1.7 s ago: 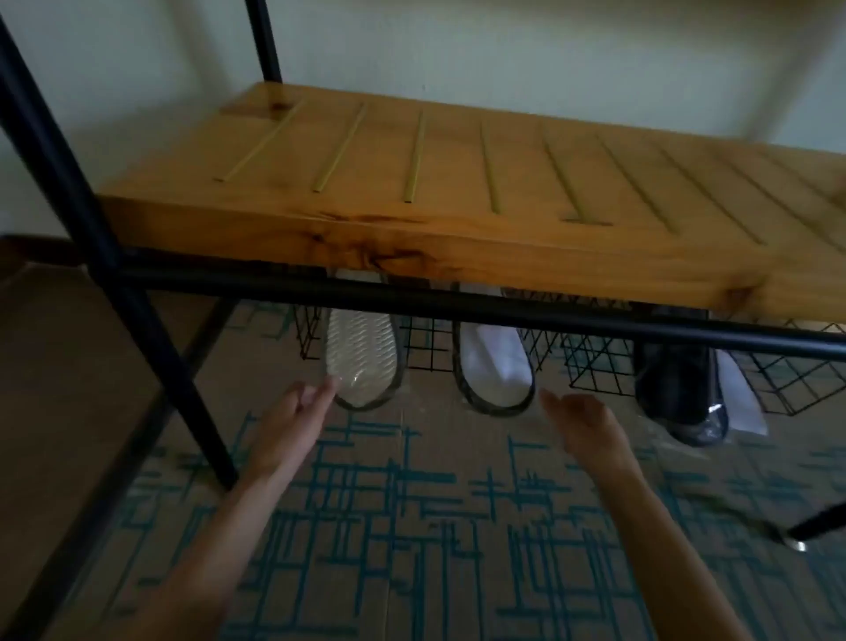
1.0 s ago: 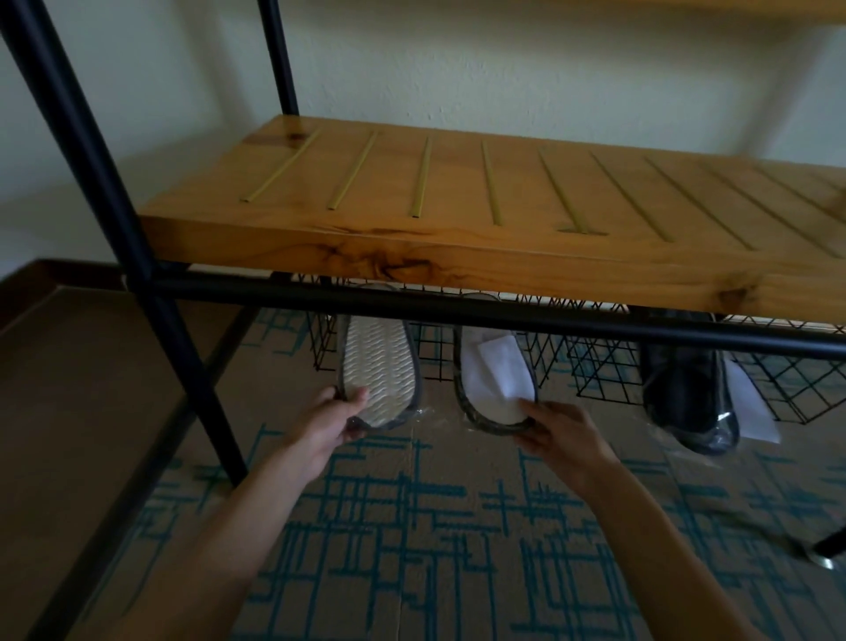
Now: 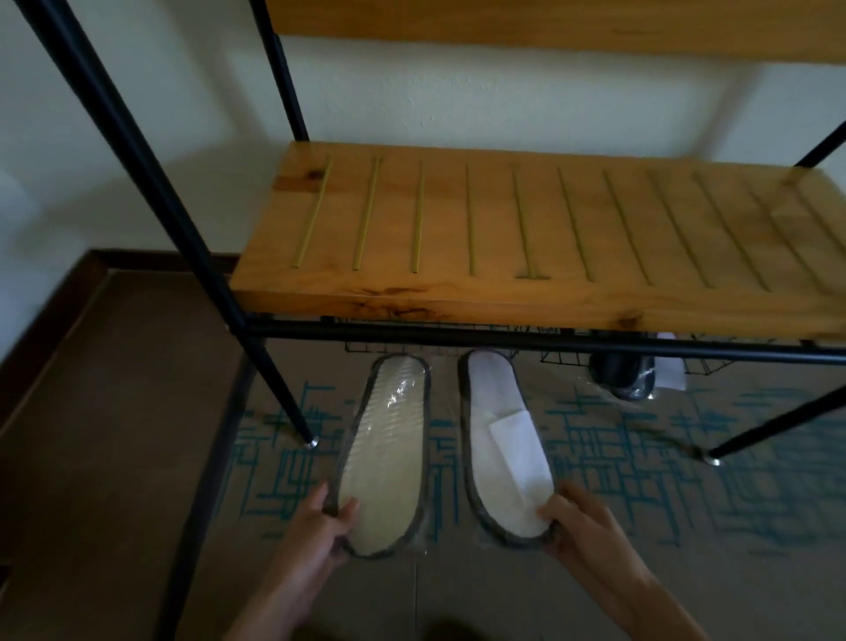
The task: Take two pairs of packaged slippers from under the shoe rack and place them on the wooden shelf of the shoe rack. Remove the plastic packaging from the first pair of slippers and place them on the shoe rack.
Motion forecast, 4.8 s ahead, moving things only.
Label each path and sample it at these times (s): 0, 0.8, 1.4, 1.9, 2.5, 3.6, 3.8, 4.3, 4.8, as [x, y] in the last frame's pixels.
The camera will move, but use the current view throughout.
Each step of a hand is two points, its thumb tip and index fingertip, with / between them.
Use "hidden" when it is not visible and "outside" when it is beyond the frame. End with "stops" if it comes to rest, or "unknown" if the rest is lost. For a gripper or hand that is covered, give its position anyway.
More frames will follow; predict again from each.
white slipper pair with grey trim: [505, 445] [744, 292] hidden outside outside hidden hidden hidden hidden
white slipper pair with grey trim: [386, 455] [357, 290] outside [382, 114] [390, 227] hidden hidden hidden hidden
clear plastic wrapper: [502, 448] [735, 301] hidden outside outside hidden hidden hidden hidden
clear plastic wrapper: [386, 457] [360, 299] outside [385, 118] [392, 229] hidden hidden hidden hidden
left hand: [356, 510]/[347, 483] [286, 448]/[291, 375] unknown
right hand: [540, 513]/[535, 504] [840, 506]/[801, 471] unknown

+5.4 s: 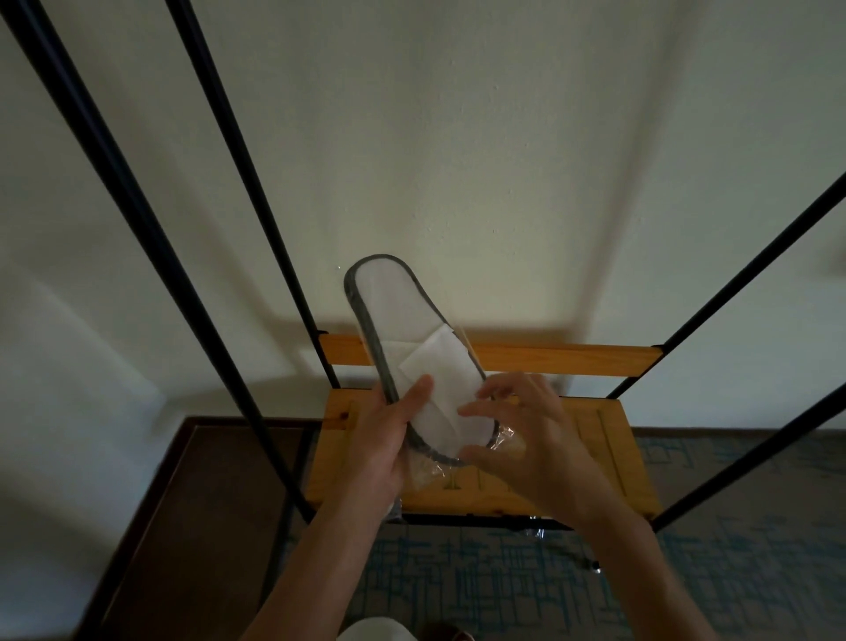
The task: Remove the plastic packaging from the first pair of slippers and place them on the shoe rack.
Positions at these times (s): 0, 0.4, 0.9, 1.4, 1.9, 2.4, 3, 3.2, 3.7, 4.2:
white slipper pair with grey trim: [420, 357] [425, 351] [425, 356] [423, 337] [444, 342] [464, 387] [480, 434] [489, 464] [533, 496] [501, 474]
clear plastic wrapper: [423, 362] [421, 358] [423, 359] [426, 347] [444, 347] [444, 360] [443, 373] [430, 370] [381, 376] [399, 432]
left hand: [434, 381]/[421, 367] [439, 377]/[431, 369] [433, 367]/[426, 358] [436, 355]/[427, 342] [460, 366]/[447, 350] [436, 355]/[430, 346] [440, 369]/[442, 362] [416, 366]/[436, 369] [358, 367]/[369, 368] [382, 434]/[393, 434]
right hand: [461, 458]/[460, 411] [455, 450]/[454, 440] [475, 489]/[458, 442] [495, 432]/[493, 456] [488, 418]/[480, 420] [507, 473]/[501, 452] [522, 474]/[517, 473] [536, 508]/[526, 496] [576, 539]/[565, 513] [520, 499]/[517, 477]

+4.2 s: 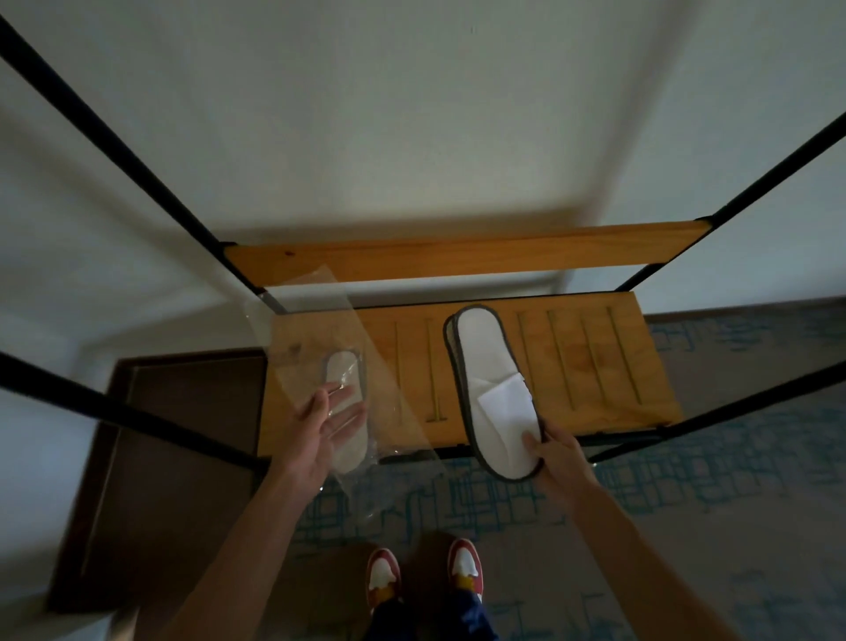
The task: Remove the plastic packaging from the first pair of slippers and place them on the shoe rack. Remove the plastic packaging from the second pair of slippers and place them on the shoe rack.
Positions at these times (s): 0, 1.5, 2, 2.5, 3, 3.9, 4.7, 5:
white slipper pair with grey trim: [493, 393] [471, 405] stops
white slipper pair with grey trim: [346, 411] [346, 411] [346, 411] [348, 411] [371, 405] [385, 346] [369, 308] [410, 318]
clear plastic wrapper: [346, 390] [490, 380] [535, 377] [540, 369] stops
clear plastic wrapper: [348, 414] [348, 414] [348, 414] [351, 410] [373, 404] [380, 369] [378, 331] [414, 334]
left hand: [323, 392]/[341, 388] [419, 404]/[426, 409] [366, 409]/[340, 409] [367, 415]/[330, 426] [380, 419]/[365, 410] [407, 398]/[377, 356] [409, 380]/[365, 309] [453, 408]/[394, 311]
right hand: [524, 446]/[519, 416] [518, 400]/[513, 400] [565, 397]/[567, 403] [572, 373]/[588, 372] [492, 416]/[485, 418] [477, 611]/[479, 623] [525, 578]/[505, 580] [515, 609]/[480, 572]

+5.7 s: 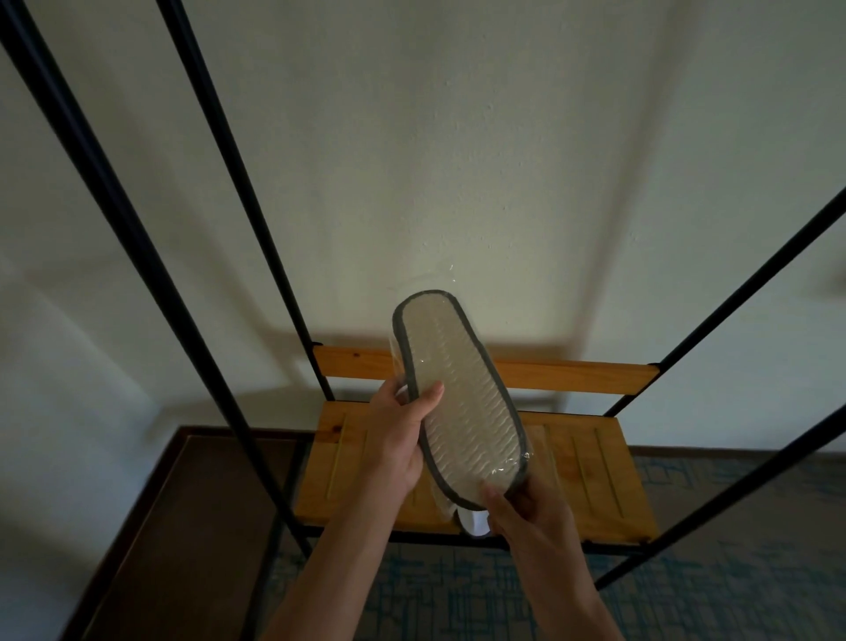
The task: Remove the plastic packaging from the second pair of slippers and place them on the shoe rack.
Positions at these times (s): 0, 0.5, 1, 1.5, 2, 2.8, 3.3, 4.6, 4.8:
white slipper pair with grey trim: [460, 399] [445, 408] [437, 447] [460, 481] [421, 473] stops
clear plastic wrapper: [456, 390] [426, 379] [373, 343] [290, 369] [317, 466] [332, 487] [401, 474] [540, 474] [540, 474]
left hand: [448, 390]/[435, 375] [413, 352]/[414, 350] [345, 333]/[363, 340] [260, 355]/[279, 355] [296, 449]/[310, 453] [318, 473]/[325, 478] [388, 460]/[395, 470] [401, 477]/[395, 478] [406, 481]/[388, 473]
right hand: [481, 487]/[479, 477] [469, 473]/[474, 439] [469, 524]/[470, 484] [497, 532]/[503, 507] [435, 511]/[436, 497] [399, 534]/[400, 512] [419, 476]/[413, 475] [527, 474]/[531, 482] [483, 491]/[499, 495]

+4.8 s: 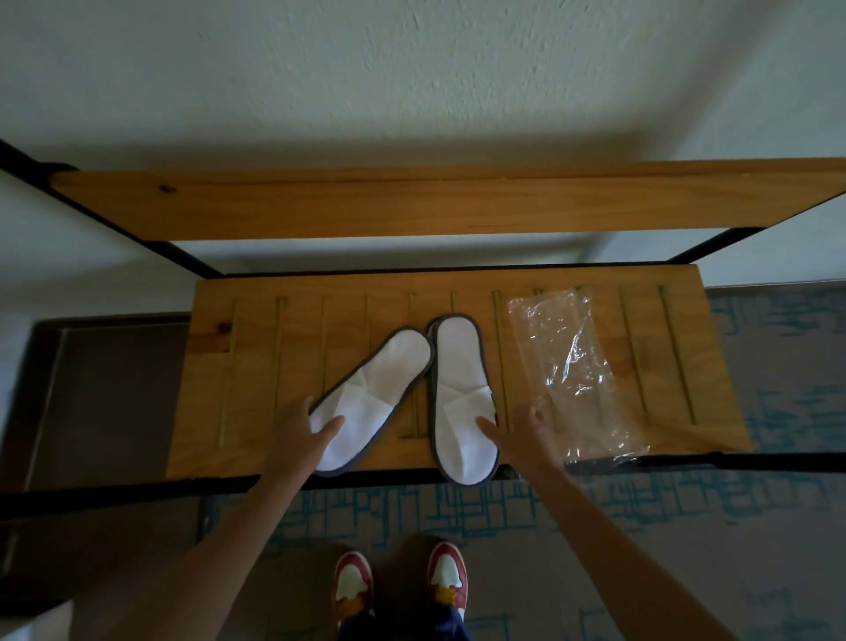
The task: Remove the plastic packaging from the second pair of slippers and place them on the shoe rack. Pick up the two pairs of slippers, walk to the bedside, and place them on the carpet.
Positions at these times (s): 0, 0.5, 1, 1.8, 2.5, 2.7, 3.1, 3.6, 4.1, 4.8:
white slipper pair with grey trim: [463, 399] [457, 400] [479, 422] hidden hidden hidden hidden hidden hidden hidden
white slipper pair with grey trim: [370, 400] [364, 398] [351, 397] hidden hidden hidden hidden hidden hidden hidden
left hand: [342, 417]/[313, 401] [360, 429]/[322, 412] [336, 448]/[329, 423] unknown
right hand: [477, 422]/[505, 421] [460, 428]/[496, 419] [484, 442]/[493, 434] unknown

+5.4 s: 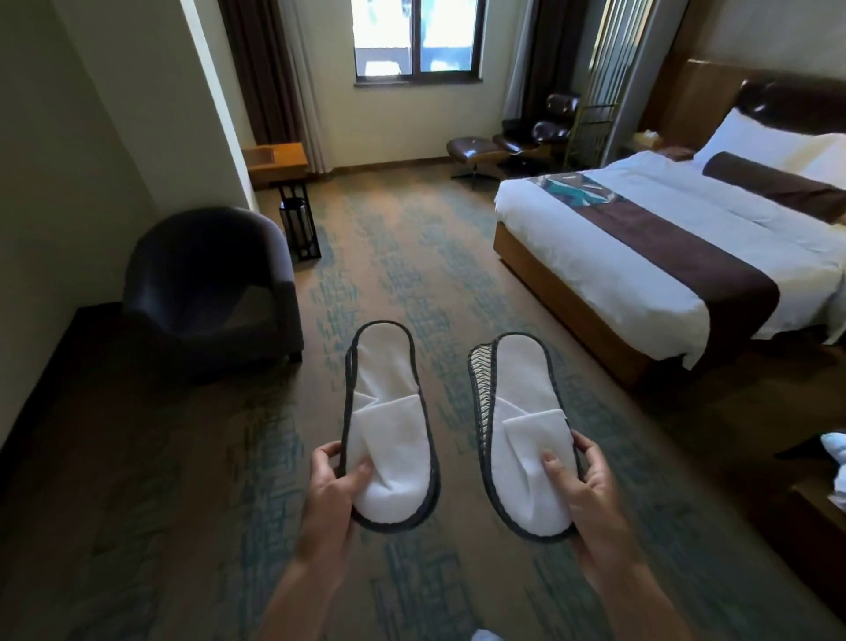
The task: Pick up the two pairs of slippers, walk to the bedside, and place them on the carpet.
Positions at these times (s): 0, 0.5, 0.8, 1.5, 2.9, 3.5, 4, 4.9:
white slipper pair with grey trim: [526, 435] [497, 244] [486, 200] [467, 143] [490, 109] [507, 136] [500, 180] [489, 215]
white slipper pair with grey trim: [390, 424] [420, 247] [423, 204] [424, 145] [463, 109] [485, 136] [480, 172] [475, 210]
left hand: [372, 464]/[356, 446] [412, 264]/[402, 257] [416, 218]/[409, 213] [419, 152]/[414, 150] [460, 112]/[458, 112] [479, 138]/[478, 137] [474, 172]/[473, 173] [470, 212]/[469, 211]
right hand: [546, 453]/[560, 432] [507, 248]/[514, 243] [493, 204]/[499, 200] [471, 144]/[476, 144] [492, 109]/[496, 111] [508, 138]/[511, 136] [499, 180]/[502, 182] [489, 217]/[491, 218]

